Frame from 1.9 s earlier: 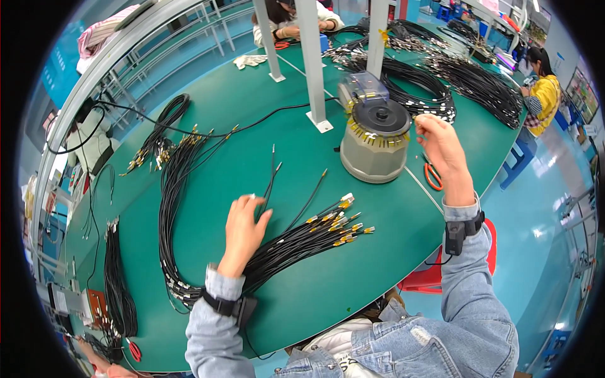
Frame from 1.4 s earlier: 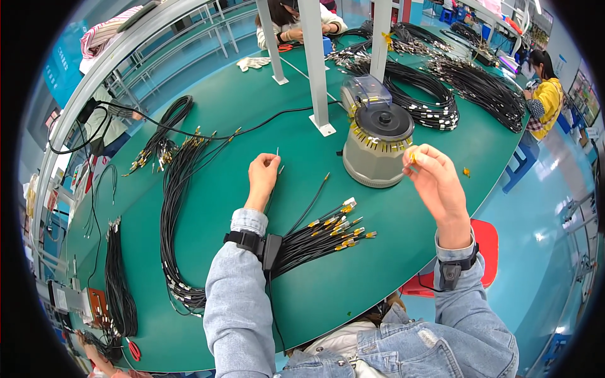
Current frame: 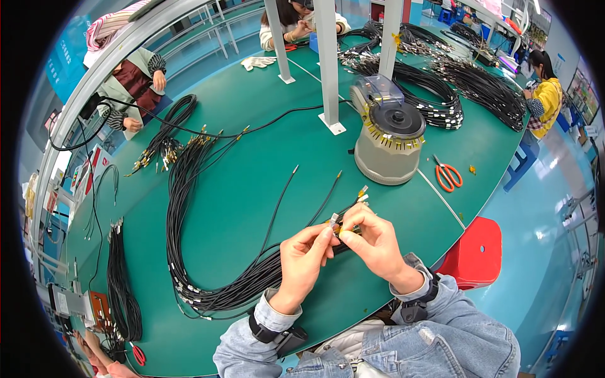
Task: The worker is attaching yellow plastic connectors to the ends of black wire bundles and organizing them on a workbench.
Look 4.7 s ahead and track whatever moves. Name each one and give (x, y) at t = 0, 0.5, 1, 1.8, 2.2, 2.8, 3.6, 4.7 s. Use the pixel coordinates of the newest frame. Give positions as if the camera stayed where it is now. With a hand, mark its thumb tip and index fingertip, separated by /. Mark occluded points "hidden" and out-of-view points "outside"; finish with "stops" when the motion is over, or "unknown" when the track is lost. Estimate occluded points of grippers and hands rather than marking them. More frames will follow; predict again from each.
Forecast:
small yellow tape piece: (337, 230) (336, 231) (336, 232) (328, 230) (329, 231) (332, 228) (333, 231) (323, 226)
left hand: (329, 232)/(336, 226) (333, 238)/(333, 228) (334, 240)/(336, 229) (317, 224)/(321, 232) (322, 228)/(322, 233) (326, 234)/(326, 234) (322, 234)/(332, 240) (312, 226)/(326, 244)
right hand: (342, 238)/(345, 235) (339, 235)/(343, 234) (340, 235)/(346, 234) (340, 236)/(339, 232) (336, 238)/(337, 237) (338, 234)/(338, 234) (338, 232)/(338, 231) (331, 224)/(324, 226)

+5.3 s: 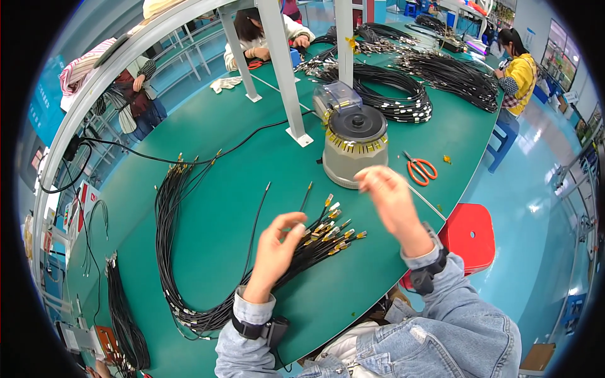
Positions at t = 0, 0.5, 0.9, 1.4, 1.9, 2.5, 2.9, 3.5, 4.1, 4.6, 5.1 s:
black cable with silver plug: (266, 192) (267, 195) (263, 173) (262, 227) (265, 239) (273, 244) (275, 244) (276, 245) (273, 249) (273, 242) (276, 241)
small yellow tape piece: hidden (382, 141) (381, 139) (275, 267) (291, 229) (278, 243) (280, 242) (282, 243) (283, 250) (277, 242) (280, 241)
left hand: (301, 225)/(304, 219) (262, 202)/(256, 199) (260, 179)/(266, 180) (264, 230)/(267, 221) (267, 245)/(270, 235) (276, 249)/(280, 239) (279, 249)/(281, 238) (278, 249)/(284, 242) (270, 246)/(281, 256) (270, 245)/(275, 249) (275, 249)/(274, 249)
right hand: (368, 177)/(359, 175) (383, 138)/(381, 141) (383, 142)/(381, 143) (286, 262)/(289, 260) (294, 229)/(297, 231) (285, 248)/(291, 245) (288, 246)/(294, 244) (289, 246)/(296, 245) (289, 251)/(293, 249) (292, 244)/(284, 234) (290, 246)/(289, 245)

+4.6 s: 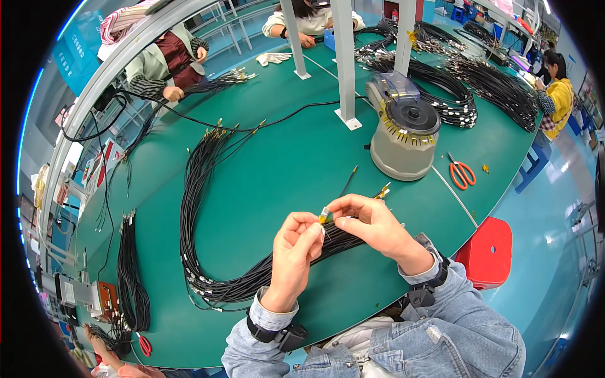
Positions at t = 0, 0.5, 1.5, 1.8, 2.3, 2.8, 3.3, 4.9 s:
black cable bundle with yellow-taped ends: (203, 288) (203, 288) (203, 288) (203, 288) (203, 288) (203, 288) (203, 288) (179, 270)
left hand: (315, 221)/(319, 226) (319, 227)/(317, 226) (316, 227)/(323, 231) (317, 226)/(327, 235) (323, 230)/(334, 245) (320, 227)/(331, 238) (329, 229)/(336, 234) (235, 208)/(223, 194)
right hand: (337, 223)/(329, 213) (335, 225)/(333, 224) (334, 227)/(335, 228) (334, 225)/(335, 226) (333, 226)/(332, 230) (335, 221)/(330, 224) (334, 221)/(330, 224) (402, 219)/(400, 219)

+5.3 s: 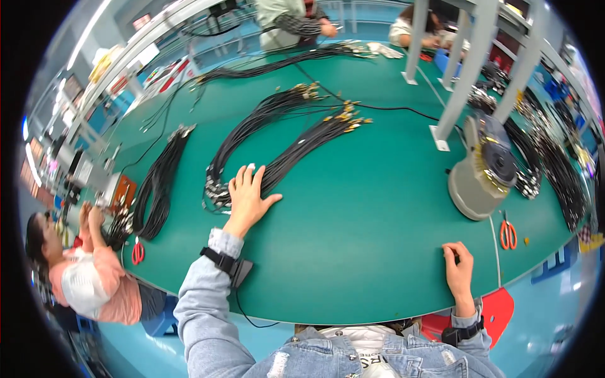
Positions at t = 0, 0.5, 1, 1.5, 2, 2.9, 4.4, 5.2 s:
black cable bundle with yellow-taped ends: (220, 195) (214, 176) (222, 132) (233, 136) stops
black cable bundle with silver plugs: (531, 175) (531, 175) (531, 175) (531, 175) (528, 178) (515, 159) (542, 148) (553, 163)
left hand: (274, 194)/(258, 165) (249, 182)/(228, 162) (250, 143)/(235, 129) (362, 227)/(376, 203) (379, 269)/(393, 248) (377, 271)/(390, 252) unknown
right hand: (447, 249)/(446, 249) (446, 250)/(446, 251) (441, 250)/(440, 251) (445, 251)/(442, 250) (526, 188)/(531, 178) (517, 161)/(520, 156) (542, 152)/(544, 150) (556, 169)/(560, 162)

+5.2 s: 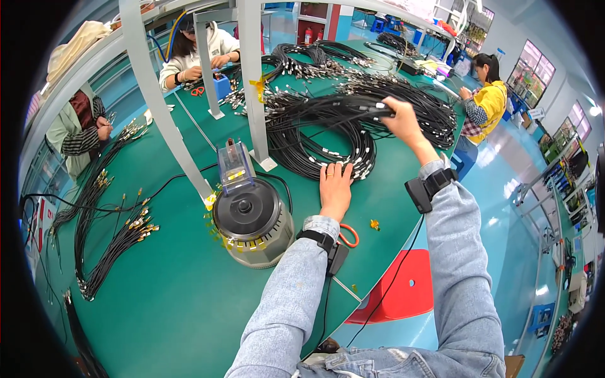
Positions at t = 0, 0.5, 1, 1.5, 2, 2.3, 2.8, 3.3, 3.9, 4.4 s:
black cable bundle with silver plugs: (378, 109) (385, 165) (385, 206) (390, 214) (395, 214) (389, 211) (387, 219) (387, 199) (412, 223) (416, 205)
left hand: (351, 180)/(348, 163) (335, 162)/(341, 157) (324, 162)/(328, 173) (355, 174)/(356, 185) (379, 188)/(378, 198) (370, 186)/(368, 196) (366, 189)/(364, 200) (383, 205)/(376, 212) (400, 195)/(392, 209) (410, 218)/(399, 228)
right hand: (379, 118)/(380, 107) (391, 168)/(390, 162) (382, 176)/(388, 146) (380, 174)/(395, 155) (392, 159)/(395, 161) (387, 133)/(391, 136) (395, 152)/(399, 155) (397, 115)/(402, 115) (422, 103)/(426, 100) (456, 116)/(455, 118)

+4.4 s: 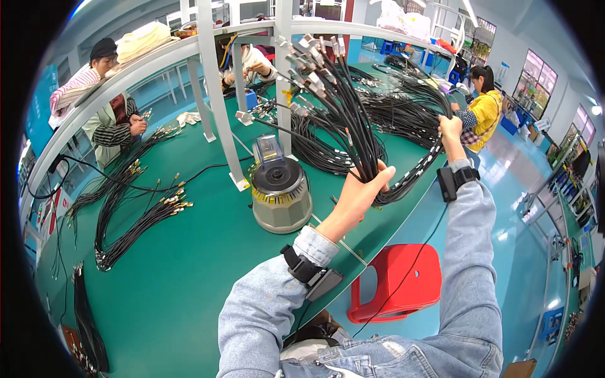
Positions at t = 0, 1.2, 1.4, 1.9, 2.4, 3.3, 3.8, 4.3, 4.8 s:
black cable bundle with silver plugs: (406, 183) (337, 218) (269, 307) (168, 365) (159, 354) (142, 337) (133, 339) (135, 344) (127, 343)
left hand: (391, 169)/(385, 179) (230, 261)/(229, 272) (127, 297)/(134, 309) (94, 320)/(100, 330) (95, 288)/(85, 285) (157, 344)/(151, 331) (190, 320)/(180, 306) (193, 337)/(186, 326) (175, 302)/(159, 284)
right hand: (440, 118)/(440, 120) (440, 95)/(437, 99) (424, 114)/(408, 109) (161, 275)/(156, 269) (218, 334)/(220, 333) (209, 306)/(191, 294) (224, 277)/(216, 267) (229, 300)/(208, 288) (227, 297)/(208, 289)

